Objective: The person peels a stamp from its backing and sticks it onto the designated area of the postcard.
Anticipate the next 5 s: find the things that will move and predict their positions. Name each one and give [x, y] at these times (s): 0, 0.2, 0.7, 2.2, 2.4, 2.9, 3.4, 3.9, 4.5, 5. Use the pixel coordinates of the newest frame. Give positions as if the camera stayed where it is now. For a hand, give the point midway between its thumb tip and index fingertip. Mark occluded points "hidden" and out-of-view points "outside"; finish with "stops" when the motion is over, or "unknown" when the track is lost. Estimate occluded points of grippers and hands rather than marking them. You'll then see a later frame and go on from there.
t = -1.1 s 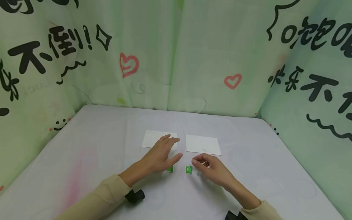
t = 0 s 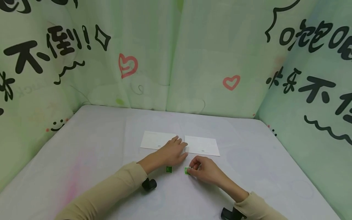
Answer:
green postage stamp: [188, 170] [187, 171] [187, 170] [187, 160] [186, 161] [184, 162] [183, 163] [183, 168] [178, 164] [179, 164]
translucent stamp backing: hidden hidden hidden hidden hidden hidden hidden [186, 168] [187, 166] [187, 180]
left hand: [191, 148] [191, 151] [191, 152] [189, 162] [188, 161] [185, 161] [184, 165] [185, 168] [179, 165] [180, 165]

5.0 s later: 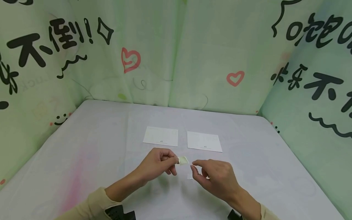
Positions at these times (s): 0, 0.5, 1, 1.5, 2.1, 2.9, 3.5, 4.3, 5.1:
green postage stamp: [183, 160] [186, 165] [189, 164] [196, 156] [208, 148] [215, 143] [216, 139] stops
left hand: [183, 161] [186, 166] [190, 164] [191, 158] [197, 151] [199, 144] [195, 140] [195, 141] [194, 143]
right hand: [198, 165] [197, 170] [200, 166] [207, 158] [215, 150] [221, 145] [222, 142] stops

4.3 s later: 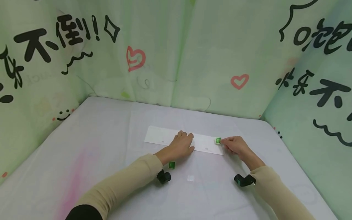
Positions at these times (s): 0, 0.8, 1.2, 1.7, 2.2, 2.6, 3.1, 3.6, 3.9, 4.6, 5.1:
right hand: [225, 143] [224, 143] [224, 143] [225, 138] [218, 140] [217, 143] [217, 143] [217, 143] [218, 144] [218, 143] [223, 138]

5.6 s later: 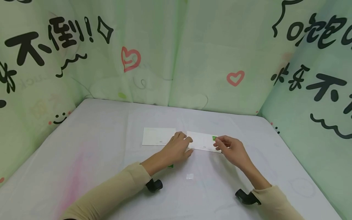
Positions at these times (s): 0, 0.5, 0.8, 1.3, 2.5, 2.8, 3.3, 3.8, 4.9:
left hand: [196, 145] [190, 146] [182, 145] [168, 143] [150, 138] [149, 138] [149, 139] [149, 139] [153, 140]
right hand: [219, 140] [207, 147] [198, 149] [186, 150] [179, 157] [177, 159] [177, 160] [178, 162] [180, 161]

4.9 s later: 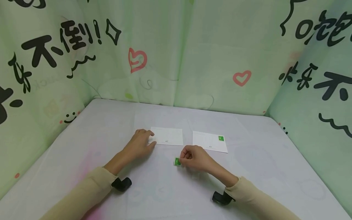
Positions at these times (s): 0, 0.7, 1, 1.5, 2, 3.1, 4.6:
left hand: [160, 139] [172, 152] [174, 153] [178, 155] [181, 156] [181, 158] [178, 161]
right hand: [186, 160] [190, 158] [189, 158] [189, 158] [187, 159] [185, 158] [193, 159]

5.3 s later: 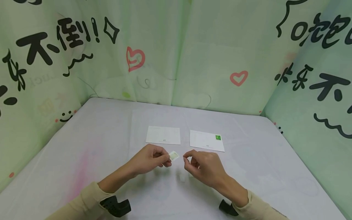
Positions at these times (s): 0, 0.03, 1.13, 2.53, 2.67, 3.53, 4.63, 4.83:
green postage stamp: [174, 156] [174, 156] [176, 161] [179, 149] [179, 147] [179, 139] [178, 132] [177, 132]
translucent stamp backing: [183, 158] [183, 159] [182, 179] stops
left hand: [175, 159] [175, 159] [178, 164] [162, 146] [161, 144] [156, 137] [158, 134] [158, 134]
right hand: [190, 159] [190, 159] [186, 163] [187, 151] [187, 149] [186, 140] [185, 133] [184, 133]

